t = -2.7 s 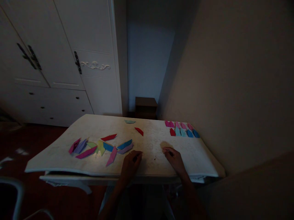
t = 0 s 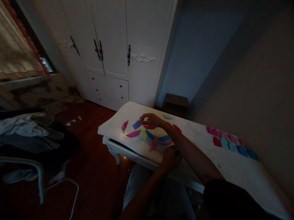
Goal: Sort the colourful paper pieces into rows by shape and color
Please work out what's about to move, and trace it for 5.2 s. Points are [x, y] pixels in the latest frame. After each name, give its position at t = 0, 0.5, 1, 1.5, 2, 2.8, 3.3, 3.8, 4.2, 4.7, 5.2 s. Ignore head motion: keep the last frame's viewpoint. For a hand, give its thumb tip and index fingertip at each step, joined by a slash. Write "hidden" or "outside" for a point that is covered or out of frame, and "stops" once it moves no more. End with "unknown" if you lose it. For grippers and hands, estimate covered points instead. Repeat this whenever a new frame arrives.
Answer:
lavender house-shaped paper piece: [137, 125] [174, 130] [198, 140] [203, 134] [207, 135] stops
magenta paper boat: [124, 126] [124, 126] [124, 126] [124, 126] [124, 126] [124, 126] [124, 126] [124, 126] [124, 125] [131, 120] [199, 134]
left hand: [181, 153]/[184, 153] [182, 151]/[184, 151] [183, 149]/[182, 149] [182, 149]/[181, 148] [183, 149]/[181, 148] [183, 149]/[183, 150] [164, 146]/[165, 144] [124, 132]/[122, 128] [121, 127]/[121, 128] [129, 126]/[127, 126] [193, 135]/[189, 135]
right hand: [141, 124]/[141, 122] [180, 130]/[180, 128] [202, 134]/[198, 134] [207, 133]/[203, 128] [204, 141]/[203, 138] [209, 159]/[201, 157] [210, 164]/[205, 161] [208, 164]/[204, 161] [207, 164]/[204, 162] [207, 164]/[204, 162] [211, 163]/[205, 164]

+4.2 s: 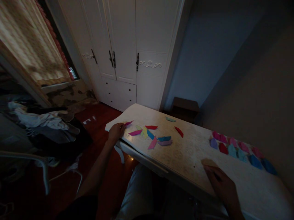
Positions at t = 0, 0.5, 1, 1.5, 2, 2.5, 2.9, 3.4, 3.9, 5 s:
magenta paper boat: [128, 124] [132, 119] [196, 136] [270, 177] [268, 175] [273, 177] [274, 176] [270, 176] stops
left hand: [125, 125]/[125, 126] [130, 124]/[129, 124] [190, 136]/[187, 137] [255, 166]/[254, 168] [261, 168]/[258, 167] [274, 179]/[264, 174] [277, 180]/[266, 170] [211, 169]/[211, 166] [184, 169]/[188, 168] [186, 172]/[187, 169]
right hand: [206, 169]/[205, 167] [206, 169]/[204, 167] [210, 168]/[204, 169] [249, 191]/[241, 191] [254, 195]/[245, 194] [248, 194]/[240, 194] [247, 193]/[239, 194] [249, 191]/[240, 191] [179, 145]/[176, 141] [144, 133]/[141, 130]

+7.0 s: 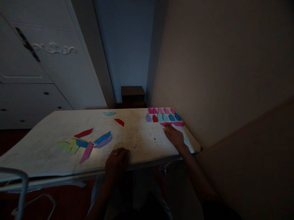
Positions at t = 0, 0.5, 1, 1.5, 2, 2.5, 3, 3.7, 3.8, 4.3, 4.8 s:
light pink paper boat: [86, 153] [86, 153] [86, 153] [86, 153] [86, 152] [82, 155] [83, 150] [135, 145] [138, 142] [150, 126] [155, 125]
left hand: [127, 154]/[128, 151] [126, 154]/[128, 151] [126, 154]/[128, 152] [111, 157]/[115, 153] [90, 157]/[86, 154] [81, 158]/[83, 153] [79, 153]/[80, 150] [130, 147]/[131, 143] [133, 145]/[133, 143] [146, 126]/[146, 126] [148, 124]/[149, 122]

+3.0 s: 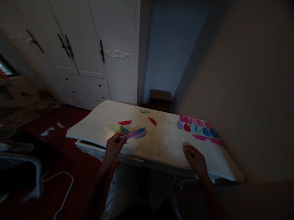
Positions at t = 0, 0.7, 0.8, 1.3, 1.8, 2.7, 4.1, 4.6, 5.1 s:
light pink paper boat: [130, 134] [171, 145] [174, 144] [183, 133] stops
lavender paper boat: [141, 135] [141, 135] [141, 135] [141, 135] [141, 135] [141, 135] [138, 137] [139, 137] [161, 135]
left hand: [128, 136]/[127, 134] [166, 145]/[165, 143] [169, 145]/[167, 143] [179, 131]/[179, 131] [180, 131]/[180, 129] [182, 132]/[182, 131] [161, 155]/[164, 153] [160, 151]/[163, 151] [160, 149]/[163, 148]
right hand: [185, 150]/[183, 148] [186, 150]/[182, 148] [186, 150]/[182, 148] [188, 150]/[183, 148] [188, 150]/[183, 148] [187, 150]/[183, 148] [143, 138]/[139, 135] [144, 139]/[140, 136] [164, 137]/[161, 133]

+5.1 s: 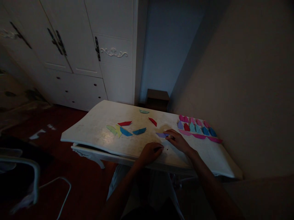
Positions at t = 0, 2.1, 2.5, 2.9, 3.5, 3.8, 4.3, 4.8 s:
lavender paper boat: [162, 135] [214, 143] [217, 146] stops
light green paper boat: [112, 130] [112, 130] [112, 130] [109, 130] [104, 130] [103, 131] [109, 128] [111, 129]
left hand: [162, 149]/[165, 149] [162, 147]/[162, 146] [158, 142]/[159, 142] [120, 130]/[119, 130] [108, 132]/[105, 131] [104, 134]/[102, 129] [112, 131]/[107, 125] [127, 114]/[127, 110]
right hand: [166, 138]/[163, 134] [215, 150]/[214, 142] [204, 149]/[201, 146] [186, 148]/[183, 147] [186, 149]/[185, 147] stops

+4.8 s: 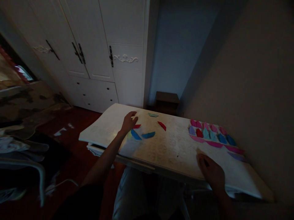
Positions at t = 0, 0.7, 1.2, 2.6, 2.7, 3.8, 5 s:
light blue paper boat: [153, 115] [152, 115] [178, 125] [218, 151] stops
left hand: [137, 118]/[137, 113] [150, 116]/[150, 114] [172, 128]/[173, 126] [212, 149]/[213, 146] [209, 150]/[209, 148] [151, 150]/[153, 150] [151, 153]/[152, 151]
right hand: [199, 157]/[198, 156] [201, 158]/[198, 155] [201, 157]/[197, 154] [201, 159]/[198, 163] [201, 159]/[197, 161] [148, 139]/[146, 132] [124, 137]/[122, 137]

